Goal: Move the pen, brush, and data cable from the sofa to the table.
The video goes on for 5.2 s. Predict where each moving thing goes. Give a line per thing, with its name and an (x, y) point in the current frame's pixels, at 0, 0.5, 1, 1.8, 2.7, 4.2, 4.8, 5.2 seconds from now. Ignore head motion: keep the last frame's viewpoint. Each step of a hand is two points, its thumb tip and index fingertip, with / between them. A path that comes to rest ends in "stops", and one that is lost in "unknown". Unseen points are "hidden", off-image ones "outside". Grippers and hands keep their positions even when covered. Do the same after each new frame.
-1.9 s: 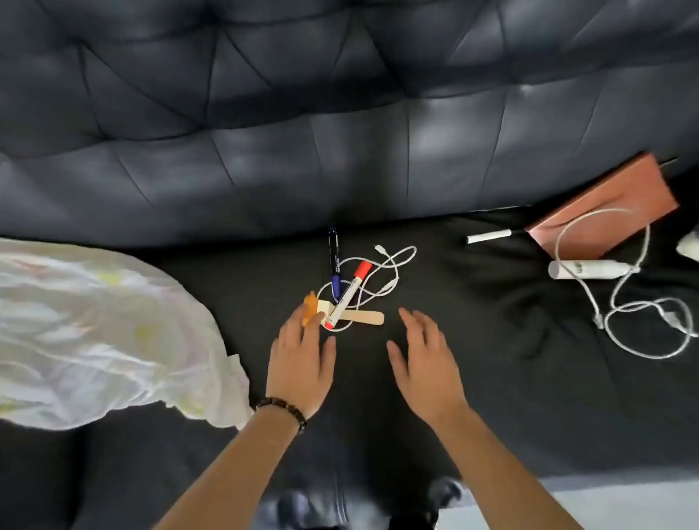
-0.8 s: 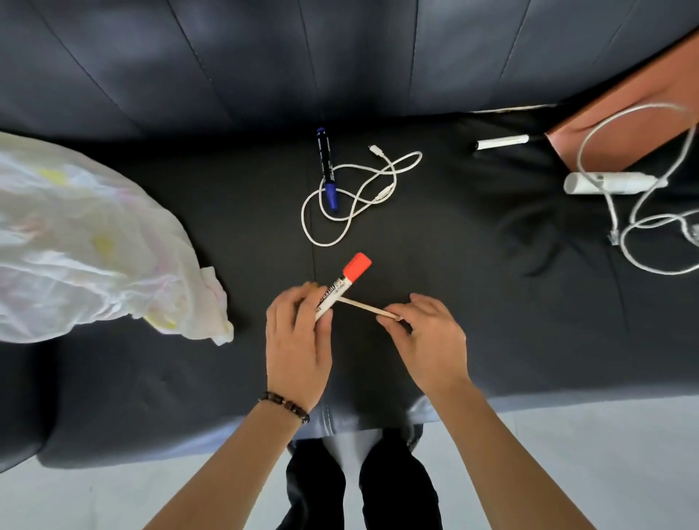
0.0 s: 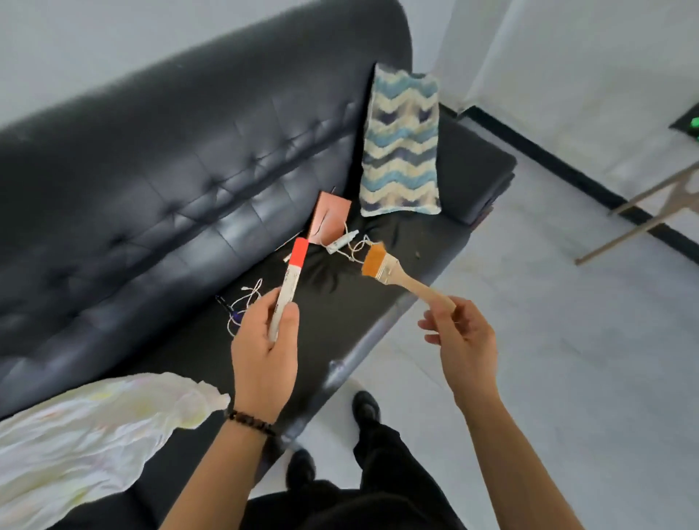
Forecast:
white marker with red cap: (288, 288) (624, 367) outside outside outside outside stops
wooden brush with orange bristles: (406, 282) outside outside outside outside outside outside outside
left hand: (289, 305)/(293, 295) (613, 384)/(611, 385) outside outside outside outside outside outside
right hand: (439, 301)/(432, 303) outside outside outside outside outside outside outside

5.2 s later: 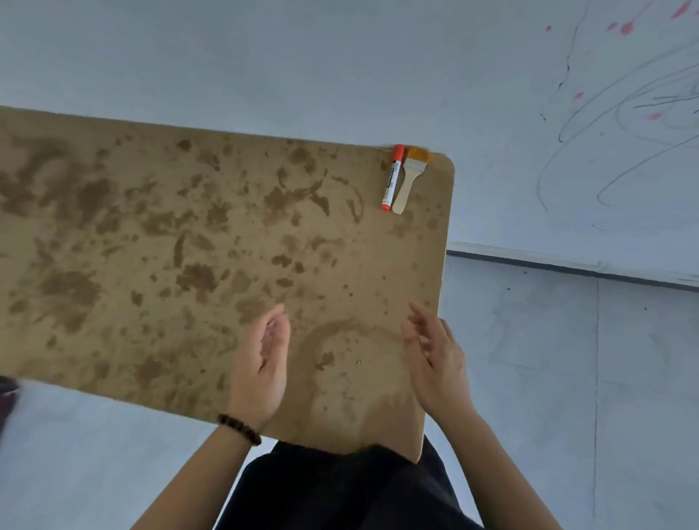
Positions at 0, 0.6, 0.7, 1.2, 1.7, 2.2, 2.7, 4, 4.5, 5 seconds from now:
left hand: (285, 322)/(288, 304) outside outside outside outside outside outside outside outside outside
right hand: (409, 325)/(407, 305) outside outside outside outside outside outside outside outside outside

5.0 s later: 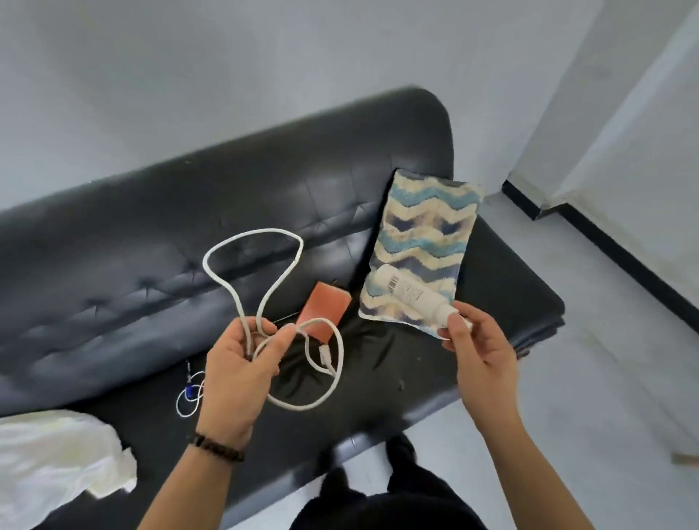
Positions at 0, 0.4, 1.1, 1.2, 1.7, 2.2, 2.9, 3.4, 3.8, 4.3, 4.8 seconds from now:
thick white network cable: (273, 319) (419, 443) outside outside hidden hidden hidden hidden outside hidden hidden
small white spray bottle: (421, 297) outside hidden hidden hidden hidden hidden hidden hidden hidden hidden
left hand: (292, 330)/(277, 335) (420, 446)/(424, 458) outside outside unknown
right hand: (452, 317)/(450, 304) outside unknown

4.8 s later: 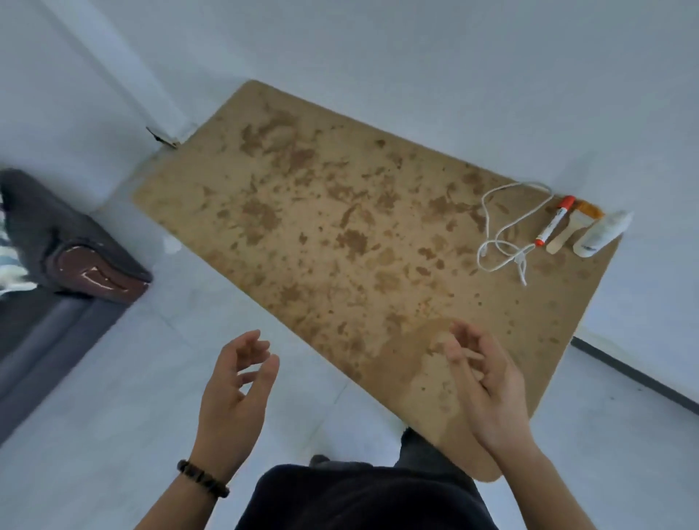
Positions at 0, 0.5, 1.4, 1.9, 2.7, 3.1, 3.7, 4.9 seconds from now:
left hand: (271, 359)/(264, 335) outside outside outside outside outside outside outside
right hand: (450, 340)/(450, 324) (81, 491)/(88, 449) outside outside outside outside outside outside

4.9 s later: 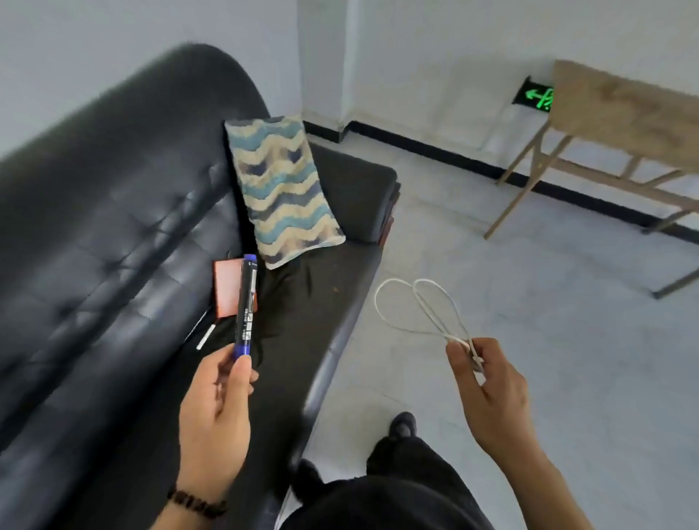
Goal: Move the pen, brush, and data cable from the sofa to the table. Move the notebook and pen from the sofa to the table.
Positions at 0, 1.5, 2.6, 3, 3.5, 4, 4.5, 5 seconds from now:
black marker with blue cap: (246, 306) outside outside outside outside outside hidden hidden
thin white data cable: (428, 317) outside outside outside outside outside hidden hidden
left hand: (245, 361)/(250, 352) outside outside outside outside outside outside outside
right hand: (454, 349)/(458, 361) outside outside outside outside outside outside outside

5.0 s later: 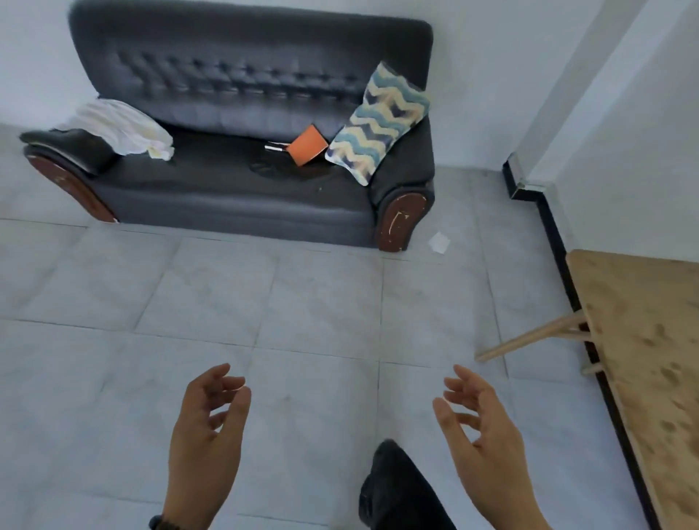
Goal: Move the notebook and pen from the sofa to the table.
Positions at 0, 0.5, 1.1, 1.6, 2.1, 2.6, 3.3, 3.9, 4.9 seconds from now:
white pen with black cap: (275, 148) (275, 148) (275, 148) (275, 148) (275, 148) (275, 152) (266, 136) outside (310, 87)
brown leather notebook: (307, 145) (307, 145) (307, 145) (307, 145) (307, 145) (310, 148) (293, 131) (284, 17) (275, 169)
left hand: (247, 392)/(236, 371) (191, 199)/(181, 177) (187, 88)/(180, 74) (231, 51)/(231, 39) (261, 107)/(261, 102) (277, 156)/(278, 152) (264, 135)/(266, 137) outside (301, 99)/(307, 92)
right hand: (436, 405)/(450, 371) (296, 184)/(304, 166) (254, 93)/(258, 77) (277, 70)/(284, 61) (289, 115)/(293, 111) (301, 151)/(312, 163) (296, 133)/(297, 136) (278, 17)/(287, 23) (263, 176)/(267, 189)

